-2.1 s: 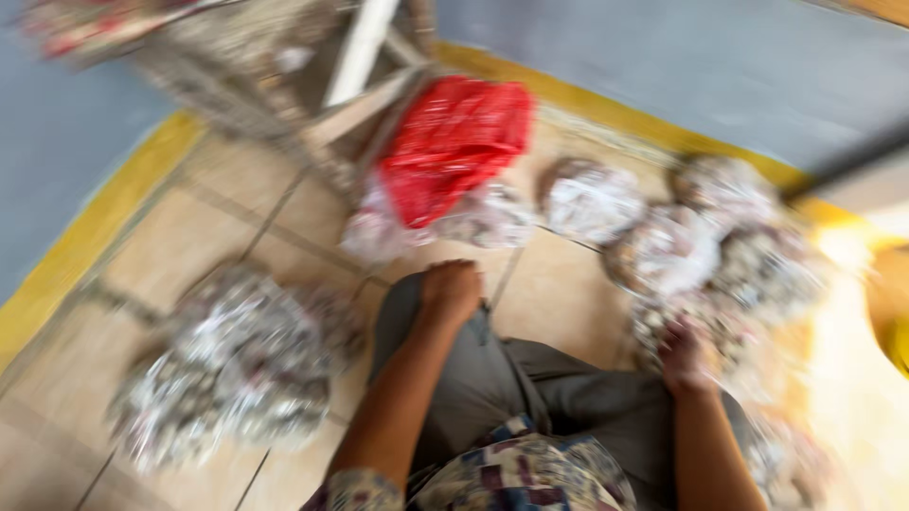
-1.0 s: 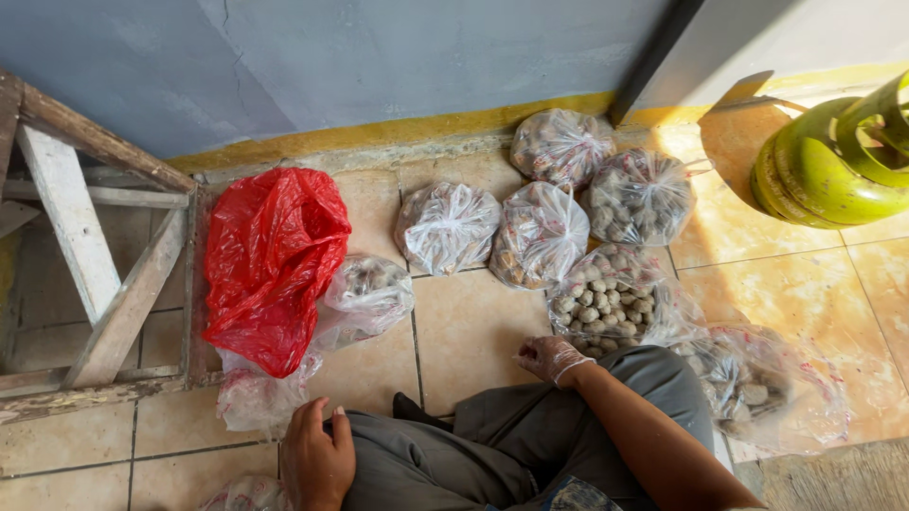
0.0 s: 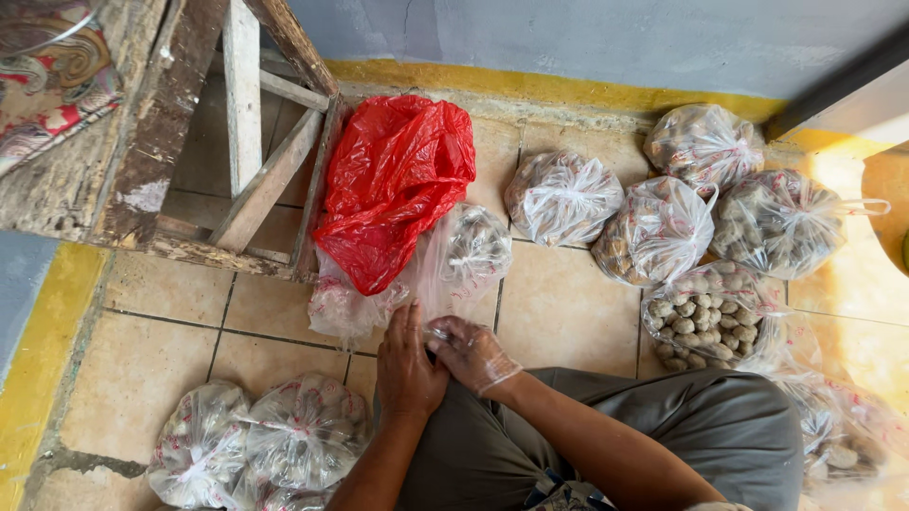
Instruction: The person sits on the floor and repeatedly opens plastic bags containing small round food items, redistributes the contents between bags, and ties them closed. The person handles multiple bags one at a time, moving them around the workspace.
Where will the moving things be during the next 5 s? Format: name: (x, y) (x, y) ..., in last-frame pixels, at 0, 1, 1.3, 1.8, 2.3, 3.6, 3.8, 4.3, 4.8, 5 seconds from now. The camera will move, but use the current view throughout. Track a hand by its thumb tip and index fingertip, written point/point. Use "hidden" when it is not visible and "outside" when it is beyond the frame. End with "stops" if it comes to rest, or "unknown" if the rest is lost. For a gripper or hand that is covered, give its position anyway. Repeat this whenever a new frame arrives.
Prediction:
clear bag of grey food pieces: (464, 253) (455, 278) (441, 251) (393, 219) (390, 235) stops
clear bag of grey meatballs: (707, 318) (707, 318) (707, 318) (707, 318) (707, 318) (706, 347) (714, 349) (720, 354) (709, 349) (723, 356)
left hand: (437, 349)/(412, 302) (415, 356)/(413, 336) (376, 227)/(386, 218) (310, 192)/(291, 171) (377, 381)/(368, 372) (417, 380)/(405, 378) (417, 377)/(405, 374) stops
right hand: (432, 345)/(425, 331) (590, 364)/(586, 351) (749, 367)/(712, 362) (728, 355)/(673, 340) (828, 399)/(813, 394) (688, 344)/(692, 338) (678, 366)/(675, 356) (757, 388)/(790, 364) (818, 363)/(814, 365) (828, 382)/(857, 378)

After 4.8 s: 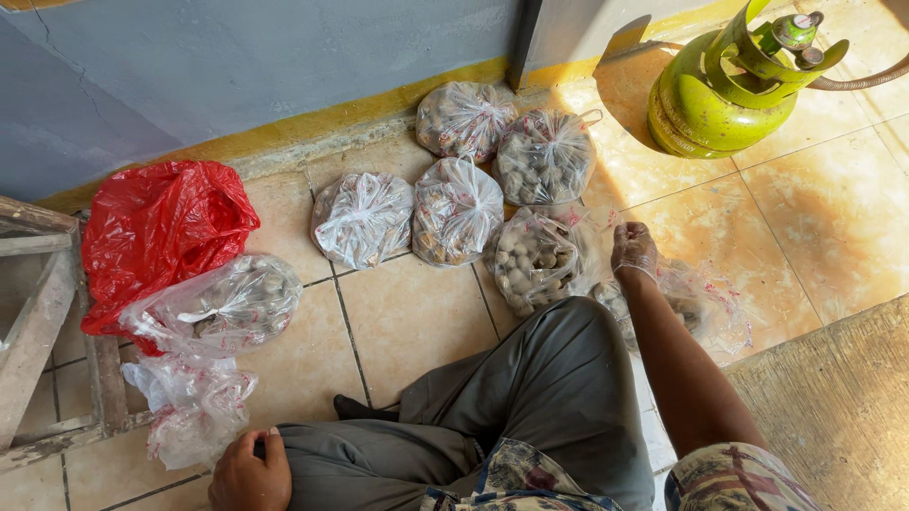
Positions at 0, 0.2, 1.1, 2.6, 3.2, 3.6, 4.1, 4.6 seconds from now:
clear bag of grey meatballs: (543, 258) (542, 259) (549, 259) (577, 247) stops
left hand: (273, 429)/(263, 435) (271, 428)/(262, 434) (273, 431)/(264, 436) (300, 433)/(286, 436) (310, 438)/(295, 445) (313, 439)/(298, 441) (308, 444)/(294, 437) (299, 397)/(290, 403)
right hand: (620, 225)/(621, 228) (621, 237)/(636, 222) (617, 269)/(613, 247) (480, 354)/(477, 348) (461, 393)/(463, 384) (452, 412)/(452, 403) (443, 398)/(443, 389) (437, 367)/(439, 361)

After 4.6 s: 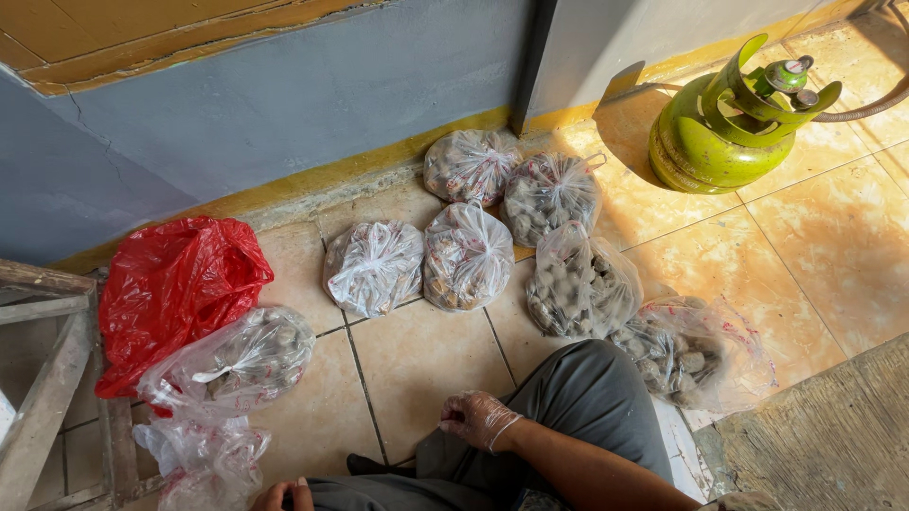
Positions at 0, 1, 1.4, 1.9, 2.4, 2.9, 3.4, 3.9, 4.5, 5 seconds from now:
clear bag of brown fried pieces: (467, 257) (467, 257) (467, 257) (467, 257) (467, 257) (467, 257) (468, 270) (473, 407) (476, 424) (472, 426)
left hand: (302, 463)/(292, 470) (453, 486)/(442, 475) (435, 479)/(438, 473) (430, 495)/(437, 493) (424, 502)/(417, 496) outside (314, 489)/(309, 497) (396, 478)/(373, 452) (464, 471)/(465, 463) (460, 472)/(464, 462)
right hand: (444, 428)/(446, 421) (466, 401)/(465, 383) (458, 405)/(460, 392) (460, 417)/(463, 401) (464, 435)/(467, 423) (469, 367)/(472, 357) (472, 280)/(482, 276) (464, 433)/(466, 427) (479, 477)/(485, 461) (479, 476)/(483, 465)

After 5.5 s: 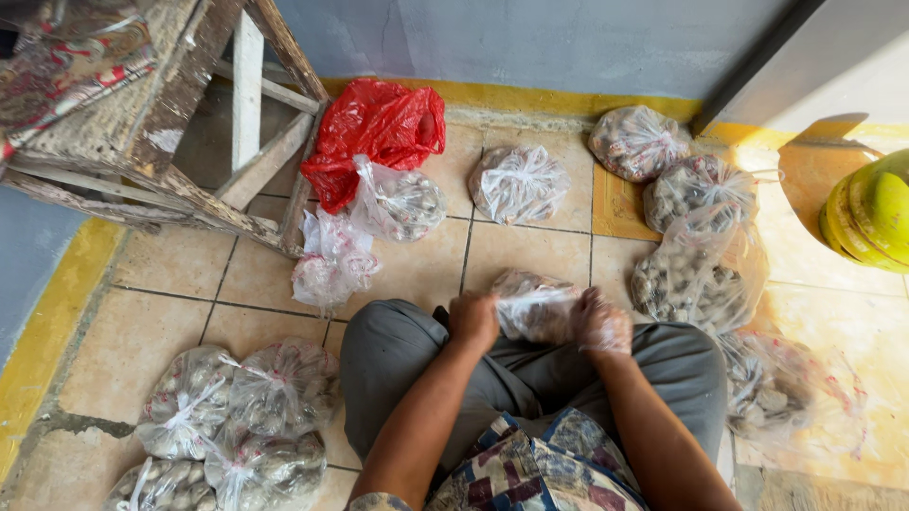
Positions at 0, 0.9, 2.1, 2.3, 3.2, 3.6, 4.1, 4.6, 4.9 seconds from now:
clear bag of brown fried pieces: (537, 307) (547, 286) (519, 278) (519, 279) (532, 279) (543, 271) (538, 271) (539, 257) (533, 266)
left hand: (496, 305)/(500, 302) (493, 237)/(504, 237) (490, 317)/(498, 273) (487, 318)/(496, 274) (511, 296)/(513, 257) (603, 298)/(615, 262) (501, 287)/(497, 249) (502, 272)/(505, 236) (495, 273)/(500, 240)
right hand: (577, 299)/(579, 302) (644, 227)/(630, 235) (586, 329)/(598, 279) (576, 331)/(587, 280) (586, 308)/(623, 271) (596, 303)/(639, 271) (592, 296)/(625, 263) (601, 263)/(627, 237) (507, 276)/(503, 267)

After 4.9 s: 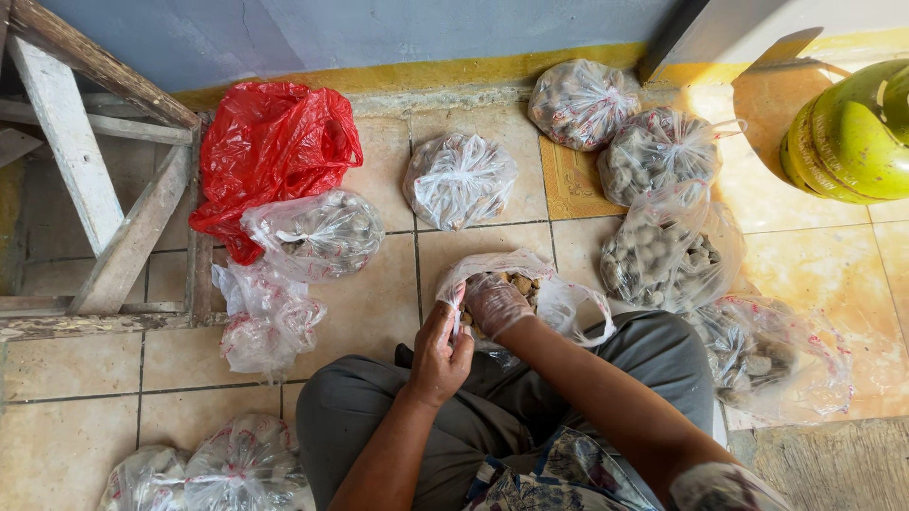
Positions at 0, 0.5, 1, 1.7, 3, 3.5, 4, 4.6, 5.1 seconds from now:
clear bag of brown fried pieces: (504, 295) (496, 303) (497, 303) (501, 299) (451, 293) (451, 302) stops
clear bag of brown fried pieces: (584, 104) (584, 104) (584, 104) (581, 97) (546, 285) (532, 301) (539, 297) (547, 284) (548, 288)
left hand: (461, 331)/(460, 290) (445, 332)/(448, 291) (444, 328)/(443, 290) (472, 300)/(472, 276) (384, 293)/(375, 274) (554, 357)/(556, 322) (551, 327)/(558, 317) (534, 285)/(538, 268) (542, 292)/(533, 282)
right hand: (476, 310)/(469, 298) (501, 320)/(480, 297) (495, 311)/(498, 308) (601, 98)/(604, 86) (549, 267)/(552, 259) (555, 344)/(553, 333) (606, 334)/(585, 300) (590, 288)/(591, 279) (584, 297)/(584, 285)

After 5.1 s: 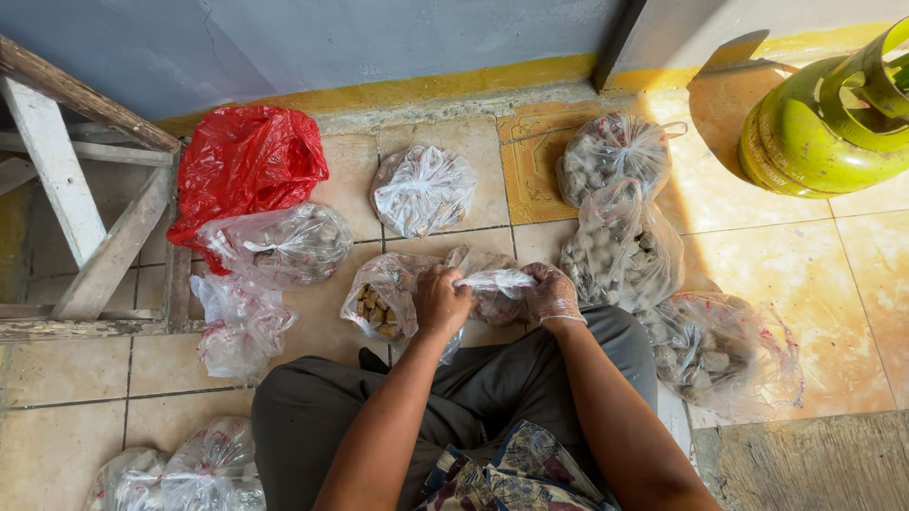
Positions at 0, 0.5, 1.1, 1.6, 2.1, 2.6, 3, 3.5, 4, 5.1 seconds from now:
clear bag of brown fried pieces: (487, 284) (496, 289) (499, 269) (502, 281) (503, 268) (507, 276) (510, 281) (509, 279) (515, 268) (504, 199)
left hand: (470, 285)/(462, 276) (450, 260)/(450, 268) (456, 298)/(464, 274) (439, 296)/(450, 266) (450, 269)/(467, 248) (461, 287)/(470, 263) (481, 307)/(486, 276) (475, 304)/(478, 269) (479, 266)/(481, 233) (398, 299)/(351, 287)
right hand: (516, 291)/(518, 279) (521, 293)/(532, 290) (566, 293)/(561, 286) (536, 321)/(547, 314) (474, 278)/(486, 271) (532, 316)/(537, 306) (549, 316)/(553, 309) (507, 301)/(499, 283) (577, 310)/(596, 293) (474, 317)/(491, 275)

